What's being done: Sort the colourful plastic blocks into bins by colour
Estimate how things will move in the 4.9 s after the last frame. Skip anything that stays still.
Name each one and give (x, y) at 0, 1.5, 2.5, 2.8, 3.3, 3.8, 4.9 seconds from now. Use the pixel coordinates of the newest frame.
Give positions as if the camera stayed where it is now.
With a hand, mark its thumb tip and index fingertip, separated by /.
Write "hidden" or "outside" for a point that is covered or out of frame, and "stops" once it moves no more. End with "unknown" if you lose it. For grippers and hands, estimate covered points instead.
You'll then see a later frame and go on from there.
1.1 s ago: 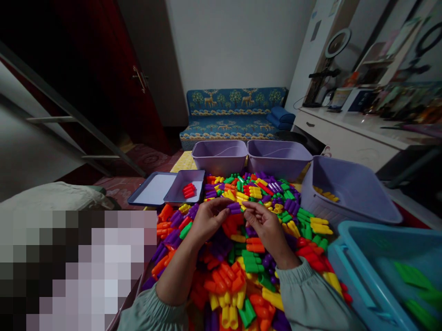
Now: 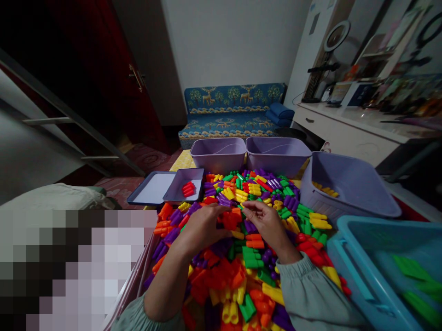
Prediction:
orange plastic block: hidden (235, 211) (230, 212) (224, 208) (221, 209) (221, 197) (229, 186)
left hand: (230, 229)/(232, 211) (234, 209)/(235, 201) (227, 206)/(229, 200) (221, 195)/(221, 195) (219, 193)/(218, 196) (221, 196)/(217, 190) (236, 197)/(235, 188)
right hand: (243, 209)/(242, 206) (241, 214)/(240, 211) (244, 208)/(243, 209) (244, 208)/(244, 209) (245, 208)/(245, 216) (243, 210)/(243, 213) (244, 208)/(242, 209)

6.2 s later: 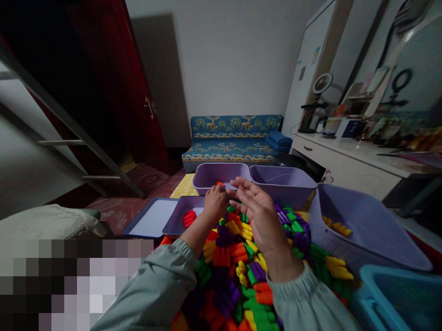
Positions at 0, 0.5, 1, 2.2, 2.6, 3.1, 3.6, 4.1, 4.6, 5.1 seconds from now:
orange plastic block: (220, 186) (237, 212) (239, 251) (239, 235) (233, 190) hidden hidden hidden hidden hidden
yellow plastic block: hidden hidden hidden hidden hidden hidden (248, 232) (250, 250) (245, 239) (244, 243)
yellow plastic block: hidden hidden hidden hidden hidden hidden (240, 236) (216, 228) (220, 247) (219, 241)
left hand: (227, 200)/(228, 196) (243, 218)/(244, 205) (238, 256)/(241, 241) (240, 246)/(238, 229) (229, 191)/(226, 183) (234, 237)/(234, 220) (245, 246)/(239, 223) (228, 229)/(220, 226) (243, 249)/(237, 241) (236, 238)/(231, 224)

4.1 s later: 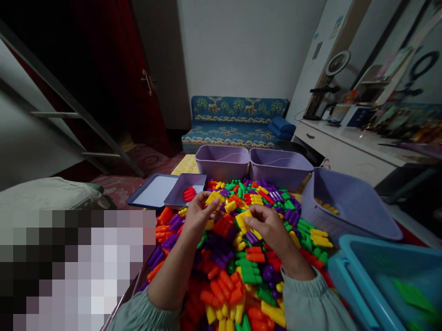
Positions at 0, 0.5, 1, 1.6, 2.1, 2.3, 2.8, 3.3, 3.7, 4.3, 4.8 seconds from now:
yellow plastic block: (244, 221) (240, 212) (240, 216) (240, 208) (303, 211) (338, 213) (338, 213) (338, 213) (338, 213) (338, 213) hidden
yellow plastic block: (215, 200) (218, 215) (217, 211) (226, 212) (227, 212) (228, 207) (234, 210) (349, 195) hidden hidden hidden
pink plastic bin lid: (101, 268) (101, 268) (101, 268) (101, 268) (101, 268) (101, 268) (101, 268) (101, 268) (101, 268) (101, 268) (79, 289)
left hand: (226, 201)/(218, 199) (238, 217)/(233, 212) (233, 208)/(228, 198) (230, 213)/(230, 204) (231, 214)/(230, 203) (233, 213)/(229, 200) (236, 215)/(233, 206) (236, 214)/(232, 209) (235, 213)/(232, 209) (237, 220)/(243, 213) outside/(119, 298)
right hand: (244, 217)/(245, 221) (239, 218)/(238, 211) (240, 219)/(240, 214) (242, 211)/(239, 203) (286, 182)/(282, 181) (232, 209)/(234, 205) (234, 218)/(239, 224) (319, 188)/(311, 188) (248, 212)/(247, 208) (230, 239)/(230, 226) (230, 239)/(229, 227)

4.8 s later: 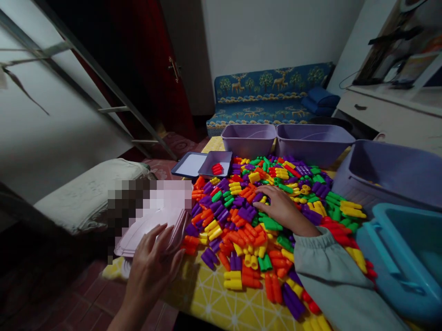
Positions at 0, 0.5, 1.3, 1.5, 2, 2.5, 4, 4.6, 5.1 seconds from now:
pile of colourful plastic blocks: (266, 221) (266, 221) (268, 219) (268, 217) (261, 217) (259, 220) (260, 211) (263, 205) (263, 200)
left hand: (180, 246)/(177, 227) (165, 261)/(167, 244) (244, 283)/(246, 245) (249, 262)/(263, 235) (254, 194)/(260, 175) (244, 287)/(248, 248) (227, 279)/(222, 238) (261, 279)/(276, 253) (263, 202)/(272, 188)
right hand: (255, 203)/(254, 194) (256, 204)/(255, 195) (284, 305)/(268, 268) (273, 264)/(257, 241) (276, 200)/(275, 183) outside/(308, 280) (318, 287)/(342, 255) (285, 274)/(268, 242) (275, 195)/(260, 178)

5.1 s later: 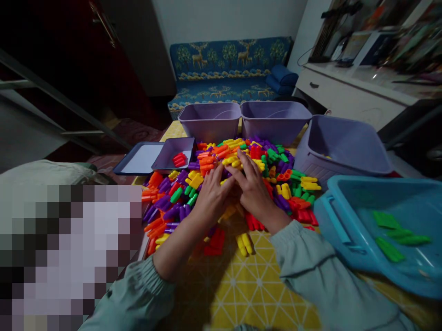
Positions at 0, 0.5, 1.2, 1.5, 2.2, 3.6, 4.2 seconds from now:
left hand: (230, 192)/(238, 175) (224, 288)/(224, 301) (236, 198)/(239, 192) (240, 199)/(241, 193) (241, 201)/(242, 195) (237, 203)/(241, 195) (239, 159)/(239, 143)
right hand: (241, 182)/(224, 166) (235, 291)/(232, 291) (244, 206)/(230, 198) (244, 205)/(230, 195) (243, 207)/(230, 194) (244, 212)/(230, 201) (252, 149)/(248, 145)

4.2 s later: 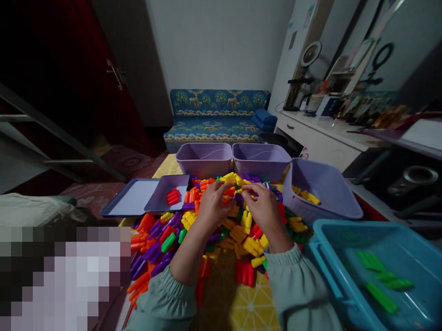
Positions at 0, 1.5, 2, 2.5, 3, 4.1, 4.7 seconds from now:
yellow plastic block: hidden (283, 178) (311, 199) stops
green plastic block: hidden hidden hidden hidden hidden (242, 202) (330, 183)
left hand: (232, 201)/(232, 185) (226, 217)/(230, 202) (226, 225)/(229, 214) (215, 215)/(225, 209) (211, 208)/(215, 198) (221, 210)/(229, 204) (222, 210)/(229, 202)
right hand: (244, 193)/(240, 189) (287, 178)/(288, 175) (274, 182)/(271, 178) (234, 208)/(231, 200) (241, 204)/(230, 187) (244, 206)/(241, 195) (324, 188)/(323, 179)

